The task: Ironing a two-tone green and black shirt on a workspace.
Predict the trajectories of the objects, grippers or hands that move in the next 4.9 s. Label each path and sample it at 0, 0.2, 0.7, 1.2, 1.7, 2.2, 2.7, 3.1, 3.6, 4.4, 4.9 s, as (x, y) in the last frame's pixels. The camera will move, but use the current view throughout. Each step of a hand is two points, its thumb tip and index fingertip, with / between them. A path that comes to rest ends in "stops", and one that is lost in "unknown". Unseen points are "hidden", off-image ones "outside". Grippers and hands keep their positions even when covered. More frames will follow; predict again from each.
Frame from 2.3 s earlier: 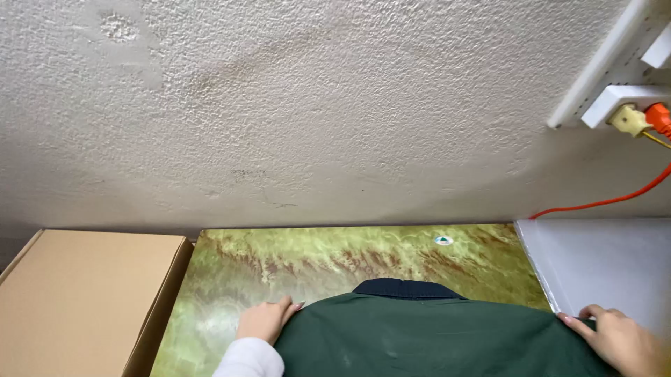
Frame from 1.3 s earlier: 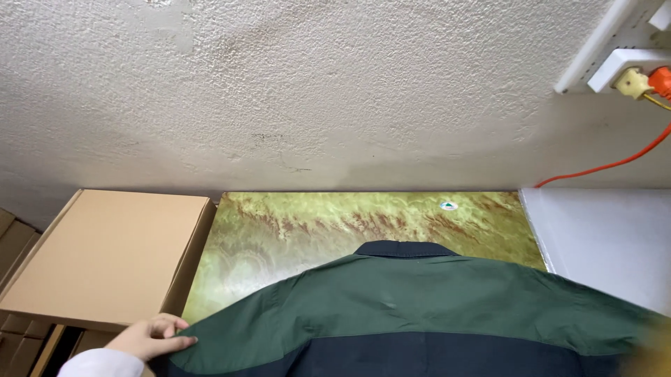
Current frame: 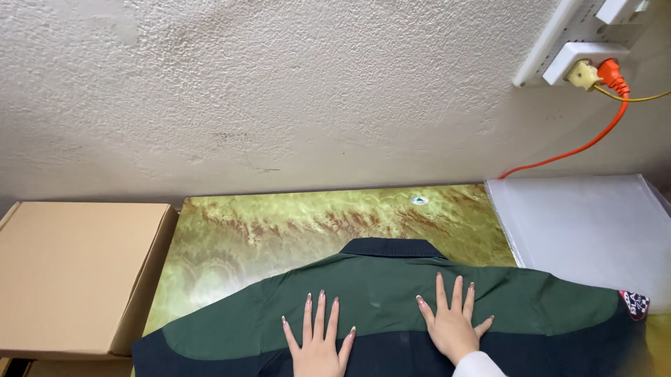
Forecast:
green and black shirt: (393, 340) (393, 340) (382, 299) (394, 294) (397, 318) (396, 319) (389, 322) (386, 326) (387, 325) (388, 315) (392, 312)
left hand: (355, 333)/(335, 300) (348, 320)/(330, 289) (339, 291)/(319, 262) (344, 203)/(349, 201) (363, 280)/(360, 255) (360, 265)/(361, 259) (372, 268)/(367, 258) (363, 261)/(369, 254) (373, 255)/(377, 247) (344, 234)/(343, 225) (376, 242)/(364, 216)
right hand: (420, 301)/(442, 277) (415, 296)/(443, 269) (414, 247)/(437, 233) (428, 257)/(423, 244) (435, 329)/(430, 306) (445, 289)/(414, 267) (406, 256)/(437, 274) (422, 273)/(420, 270) (399, 262)/(391, 256) (421, 209)/(418, 214) (410, 231)/(419, 208)

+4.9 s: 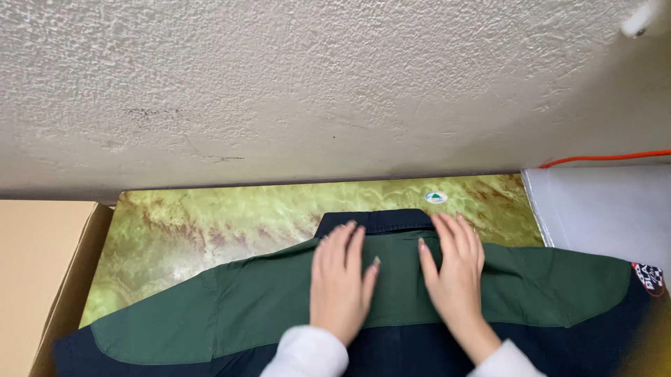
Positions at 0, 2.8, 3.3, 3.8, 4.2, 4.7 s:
green and black shirt: (388, 331) outside stops
right hand: (421, 247)/(435, 217) outside outside outside outside outside

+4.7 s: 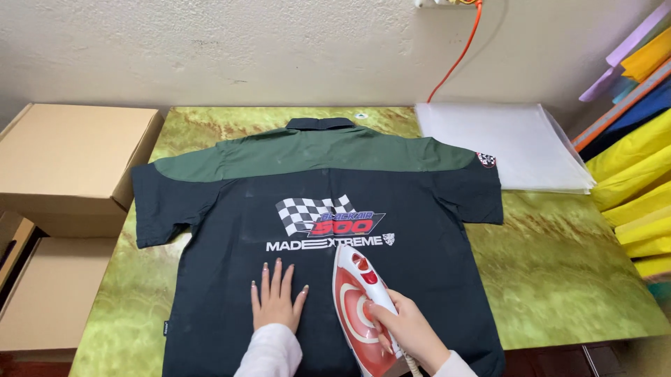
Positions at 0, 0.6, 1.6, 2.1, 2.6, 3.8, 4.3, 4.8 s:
red and white iron: (367, 310) (436, 299) (348, 306) (384, 286) (388, 283) (406, 338) (480, 353) (387, 346)
left hand: (304, 291)/(287, 267) (217, 278)/(196, 260) (310, 293)/(301, 266) (313, 290)/(306, 262) (314, 279)/(307, 252) (312, 301)/(300, 274) (312, 301)/(300, 273) (307, 299)/(300, 274)
right hand: (368, 302)/(367, 306) (449, 292)/(446, 302) (357, 312)/(368, 298) (390, 289)/(401, 283) (394, 278)/(400, 272) (416, 348)/(428, 332) (484, 362)/(492, 353) (400, 360)/(412, 337)

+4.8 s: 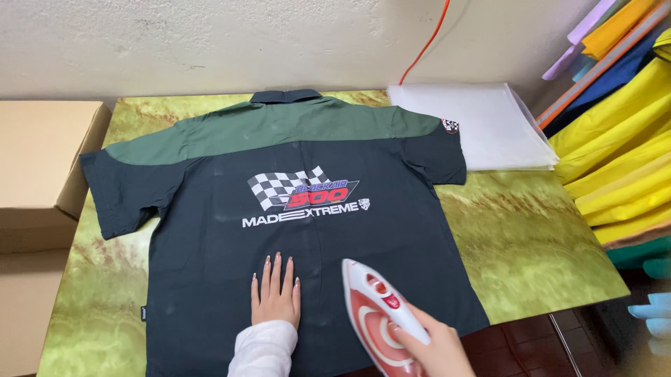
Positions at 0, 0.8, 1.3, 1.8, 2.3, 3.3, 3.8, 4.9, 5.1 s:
red and white iron: (384, 320) (419, 305) (393, 293) (435, 287) (369, 298) (267, 297) (259, 297) (180, 341) (195, 348)
left hand: (298, 285)/(289, 261) (304, 290)/(297, 264) (303, 291)/(297, 264) (302, 290)/(294, 263) (286, 287)/(268, 261) (263, 279)/(271, 296) (280, 287)/(262, 284) (169, 324)/(151, 345) (182, 335)/(163, 355)
right hand: (398, 332)/(407, 309) (433, 326)/(436, 310) (404, 297)/(407, 286) (443, 286)/(442, 291) (378, 304)/(386, 294) (278, 298)/(272, 281) (402, 253)/(414, 229) (414, 260)/(425, 240) (413, 259)/(425, 240)

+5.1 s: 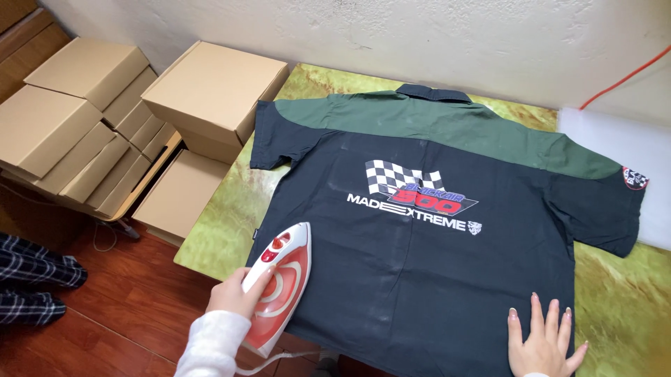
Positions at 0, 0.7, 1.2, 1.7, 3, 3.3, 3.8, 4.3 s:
red and white iron: (277, 285) (265, 277) (365, 257) (300, 223) (269, 218) (301, 222) (381, 235) (368, 237)
left hand: (271, 270)/(255, 278) (260, 269)/(246, 271) (369, 237)/(356, 235) (299, 207)/(290, 213) (266, 218)/(269, 199) (264, 216)/(268, 197) (263, 210)/(266, 194) (333, 223)/(332, 198)
right hand: (512, 313)/(538, 299) (514, 316)/(541, 298) (516, 317)/(544, 301) (514, 320)/(541, 303) (258, 226)/(277, 191) (302, 223)/(318, 193) (382, 230)/(411, 207) (368, 239)/(393, 206)

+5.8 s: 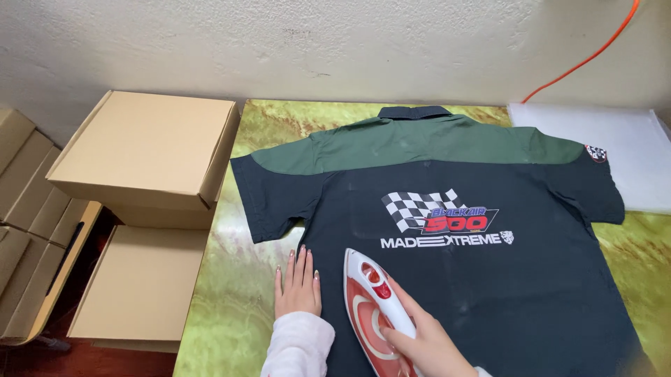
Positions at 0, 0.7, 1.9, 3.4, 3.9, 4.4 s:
red and white iron: (379, 314) (364, 303) (364, 294) (378, 336) (413, 271) (395, 319)
right hand: (383, 325)/(387, 280) (364, 301)/(376, 261) (363, 292)/(371, 254) (388, 346)/(382, 298) (421, 275)/(416, 236) (425, 324)/(400, 282)

